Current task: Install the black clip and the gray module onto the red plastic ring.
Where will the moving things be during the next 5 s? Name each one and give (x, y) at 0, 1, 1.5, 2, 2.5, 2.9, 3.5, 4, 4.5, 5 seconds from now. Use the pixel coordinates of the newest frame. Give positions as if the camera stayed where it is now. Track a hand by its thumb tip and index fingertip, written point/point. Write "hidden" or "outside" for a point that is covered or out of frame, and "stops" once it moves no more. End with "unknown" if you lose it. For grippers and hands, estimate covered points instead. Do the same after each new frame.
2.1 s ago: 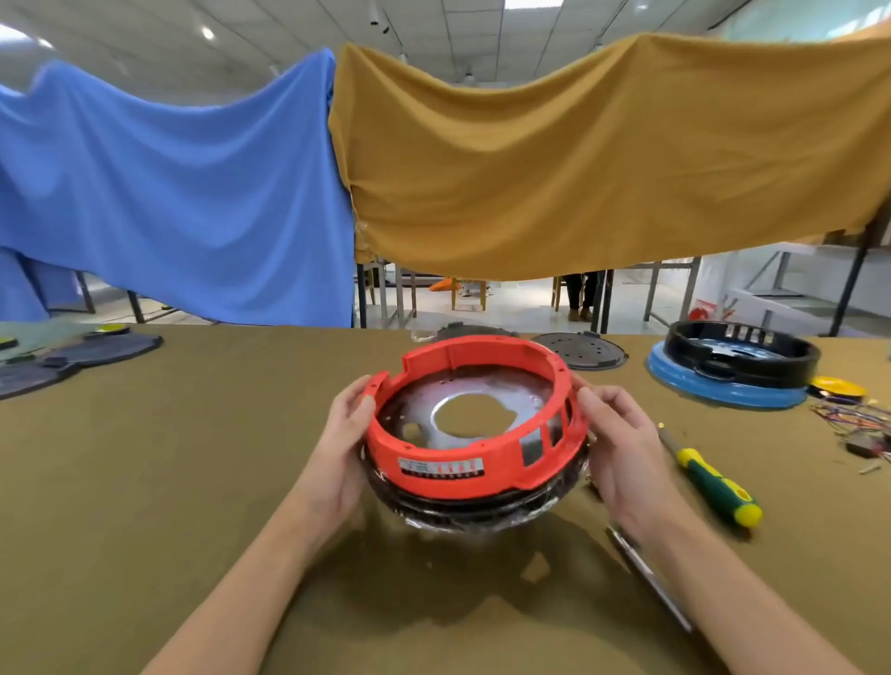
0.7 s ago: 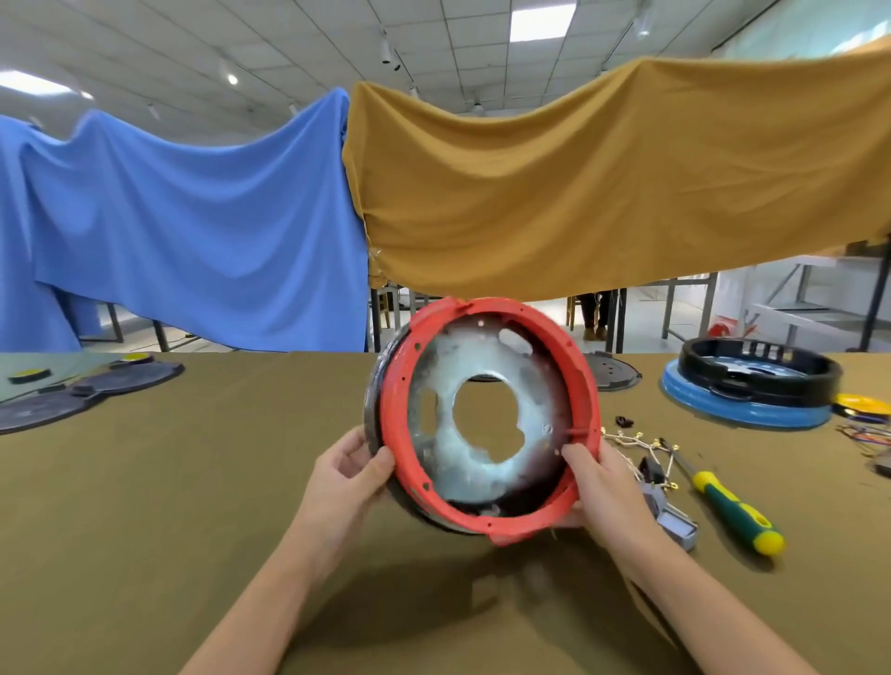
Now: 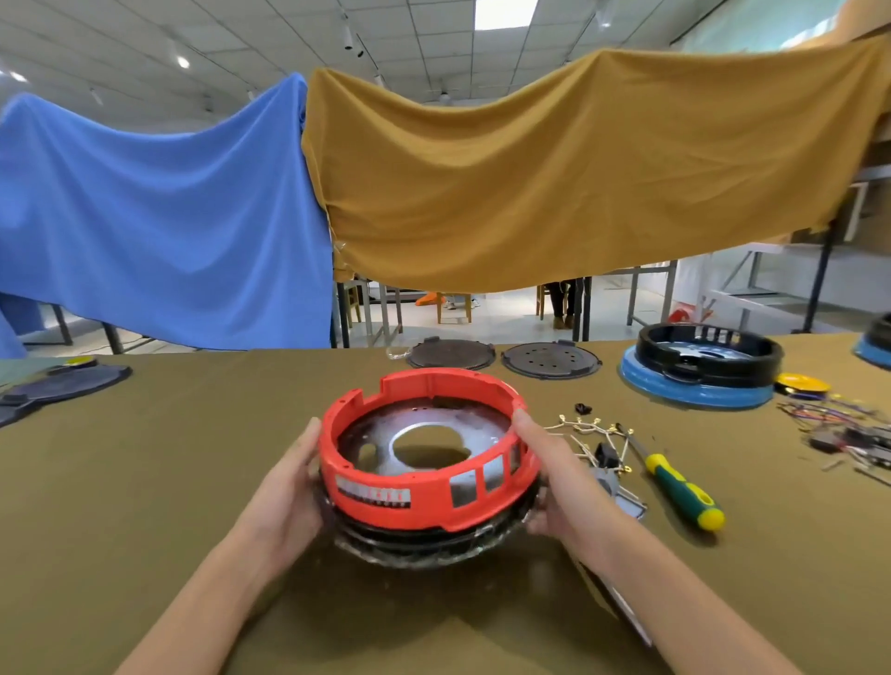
red plastic ring on round base: (429, 462) (423, 545) (432, 555) (452, 568) (463, 563) (457, 577) stops
black clip with pins: (607, 455) (607, 455) (602, 459) (557, 401) (461, 406) (457, 413) (441, 432) (426, 430) (430, 427) (425, 439)
left hand: (330, 427)/(369, 424) (343, 456)/(377, 459) (351, 466)/(386, 450) (366, 481)/(398, 454) (414, 447)/(435, 451) (411, 445)/(431, 437) (429, 443)/(441, 405) (413, 419)/(424, 430) (428, 444)/(426, 431) (431, 458)/(424, 426)
right hand: (510, 416)/(500, 438) (517, 433)/(499, 460) (587, 435)/(604, 443) (562, 407)/(554, 389) (469, 409)/(460, 394) (464, 423)/(453, 405) (447, 423)/(438, 417) (432, 438)/(420, 416) (444, 421)/(439, 401) (433, 457)/(423, 413)

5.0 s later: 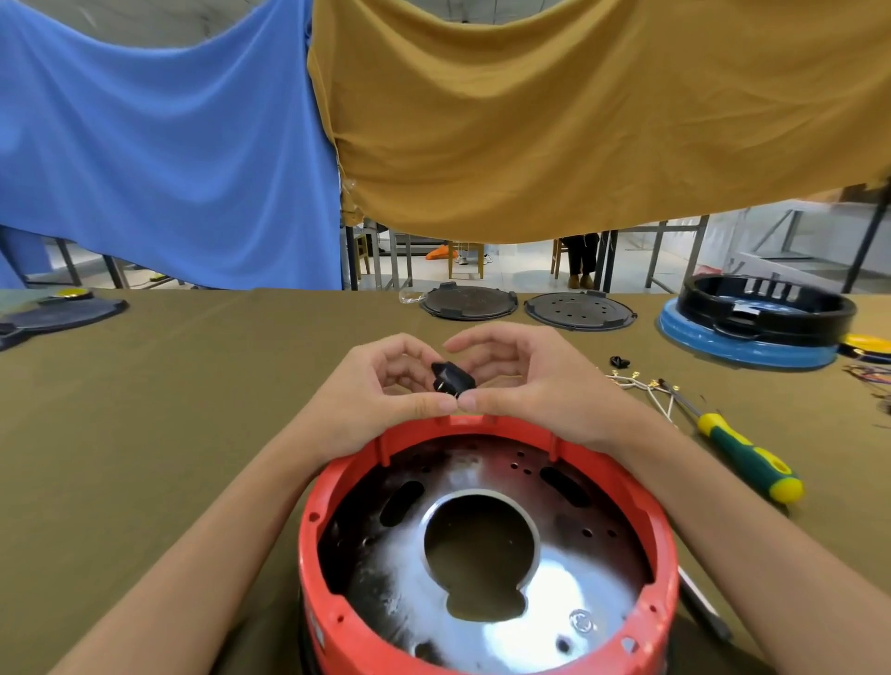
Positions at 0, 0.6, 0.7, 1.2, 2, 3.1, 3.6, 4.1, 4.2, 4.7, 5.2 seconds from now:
black clip with pins: (452, 379) (467, 370) (466, 369) (458, 372) (469, 376) (463, 399) (465, 406) stops
left hand: (458, 403)/(449, 366) (443, 381)/(447, 379) (441, 380)/(446, 381) (438, 380)/(442, 372) (425, 405)/(451, 395) (422, 405)/(449, 390) (424, 403)/(455, 392) (421, 402)/(460, 396) (419, 403)/(458, 397) (418, 403)/(463, 390) (422, 405)/(466, 402)
right hand: (458, 403)/(447, 351) (482, 363)/(453, 360) (482, 357)/(454, 359) (477, 379)/(453, 356) (488, 378)/(453, 358) (482, 405)/(446, 380) (481, 414)/(448, 388) (481, 413)/(451, 391) (481, 413)/(451, 392) (477, 385)/(461, 394) (469, 388)/(463, 402)

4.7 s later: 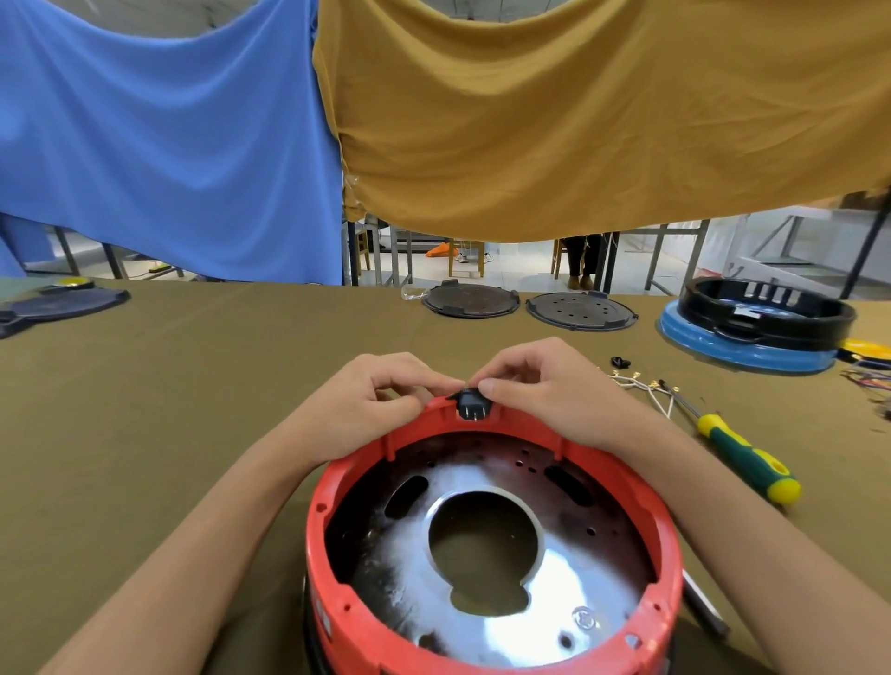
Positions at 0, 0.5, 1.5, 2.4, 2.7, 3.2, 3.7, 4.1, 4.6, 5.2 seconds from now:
red plastic ring on round base: (493, 541) (493, 541) (493, 541) (493, 541) (493, 541) (476, 540) (463, 478) (447, 461) (441, 435) (443, 429)
black clip with pins: (472, 404) (473, 407) (478, 416) (479, 416) (478, 417) (431, 353) stops
gray switch module: hidden hidden hidden hidden hidden (623, 448) (623, 448) (635, 434) (599, 380) (600, 374)
left hand: (423, 398)/(468, 386) (426, 400)/(471, 398) (453, 417)/(474, 410) (449, 402)/(472, 408) (453, 415)/(472, 419) (417, 405)/(433, 382) (395, 392)/(393, 362) (372, 388)/(386, 356) (360, 370)/(359, 350) (488, 446)/(450, 460)
right hand: (482, 381)/(465, 390) (473, 384)/(467, 398) (468, 393)/(482, 413) (481, 398)/(481, 404) (479, 399)/(484, 404) (566, 314)/(553, 322) (615, 418)/(616, 413) (605, 444)/(598, 426) (608, 360)/(573, 357) (593, 380)/(577, 348)

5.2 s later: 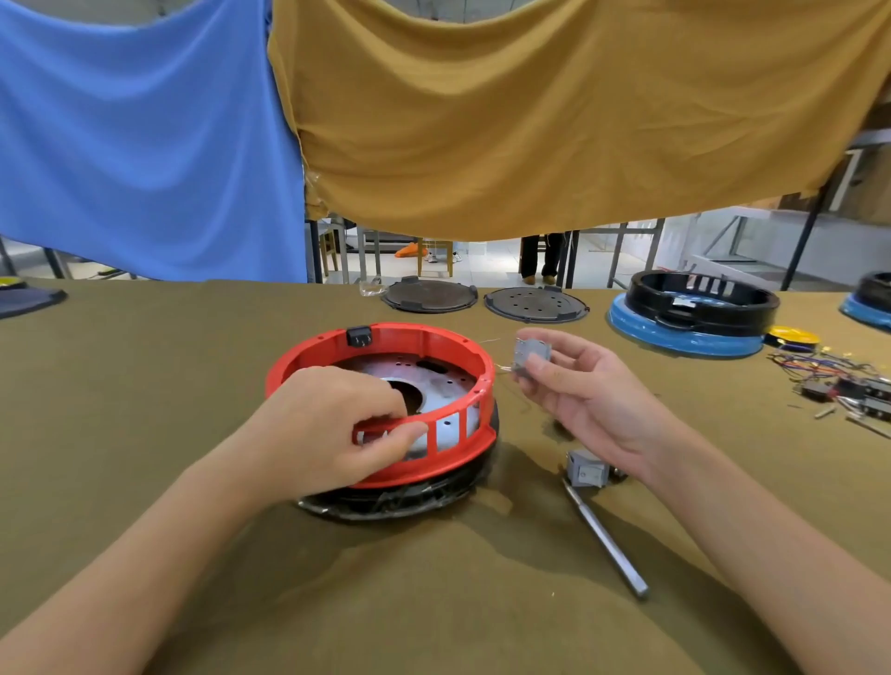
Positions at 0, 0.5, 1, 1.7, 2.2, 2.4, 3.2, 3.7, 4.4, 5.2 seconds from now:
red plastic ring on round base: (383, 415) (374, 403) (365, 403) (364, 403) (366, 404) stops
gray switch module: (530, 355) (499, 379) (472, 406) (453, 415) (452, 414) (462, 405) (447, 416) (449, 418) stops
left hand: (422, 427)/(390, 444) (433, 417)/(402, 420) (424, 413)/(393, 419) (423, 410)/(387, 423) (421, 412)/(392, 425) (419, 414)/(389, 425) (419, 412)/(388, 428) (424, 410)/(387, 427) (442, 410)/(405, 418) (441, 408)/(407, 419)
right hand: (527, 362)/(514, 333) (497, 401)/(483, 358) (463, 415)/(470, 387) (469, 414)/(457, 398) (467, 412)/(460, 391) (474, 401)/(463, 388) (463, 414)/(458, 398) (461, 414)/(463, 405) (462, 398)/(447, 377) (454, 396)/(433, 379)

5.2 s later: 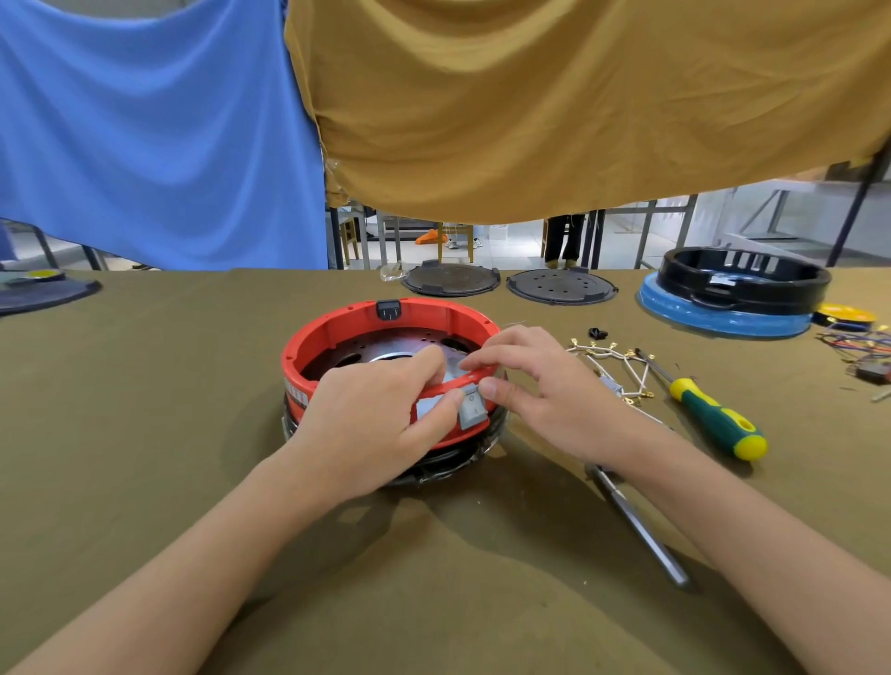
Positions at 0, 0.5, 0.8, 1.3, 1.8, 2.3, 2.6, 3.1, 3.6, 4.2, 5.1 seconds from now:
red plastic ring on round base: (394, 385) (408, 386) (417, 382) (418, 384) (420, 384) (420, 384) (419, 383) (418, 383) (430, 382) stops
gray switch module: (471, 406) (455, 415) (447, 412) (449, 422) (450, 420) (446, 418) (443, 414) (440, 410) (452, 406) stops
left hand: (465, 389)/(430, 401) (446, 396)/(405, 407) (437, 398)/(394, 412) (435, 397)/(392, 414) (435, 396)/(394, 415) (435, 398)/(398, 414) (435, 418)/(397, 418) (440, 431)/(398, 419) (449, 429)/(394, 419) (443, 426)/(390, 418) (445, 404)/(400, 421)
right hand: (478, 378)/(457, 361) (465, 386)/(461, 389) (458, 386)/(448, 390) (457, 386)/(459, 400) (461, 384)/(458, 399) (467, 382)/(453, 396) (464, 400)/(448, 391) (462, 416)/(445, 387) (470, 416)/(456, 385) (471, 415)/(461, 388) (474, 391)/(457, 385)

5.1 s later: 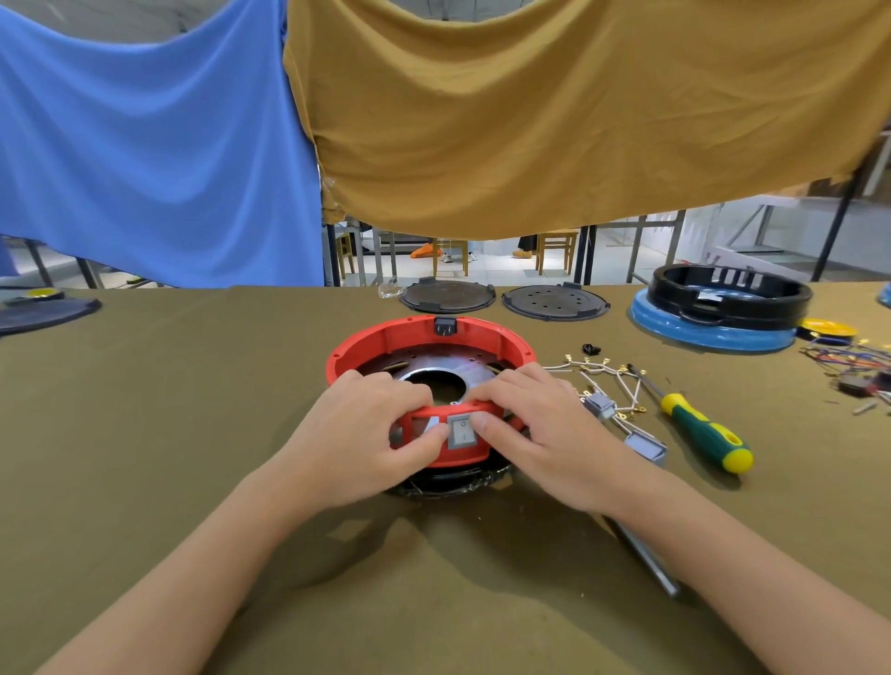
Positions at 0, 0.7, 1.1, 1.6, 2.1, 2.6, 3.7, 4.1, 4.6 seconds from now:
gray switch module: (462, 430) (492, 411) (492, 411) (492, 411) (492, 411) (492, 411) hidden hidden hidden
gray switch module: (600, 405) (591, 407) (560, 357) (523, 356) (519, 362) (512, 371) (490, 400) (487, 424) (476, 425)
left hand: (446, 423)/(402, 439) (424, 415)/(421, 426) (440, 420)/(431, 420) (448, 415)/(435, 416) (452, 418)/(437, 412) (451, 417)/(438, 412) (445, 414)/(429, 418) (446, 416)/(434, 414) (451, 416)/(437, 415)
right hand: (473, 410)/(456, 403) (582, 409)/(584, 388) (551, 350)/(554, 323) (527, 359)/(515, 345) (531, 363)/(505, 354) (521, 366)/(496, 350) (497, 404)/(484, 382) (490, 430)/(481, 404) (480, 432)/(474, 409)

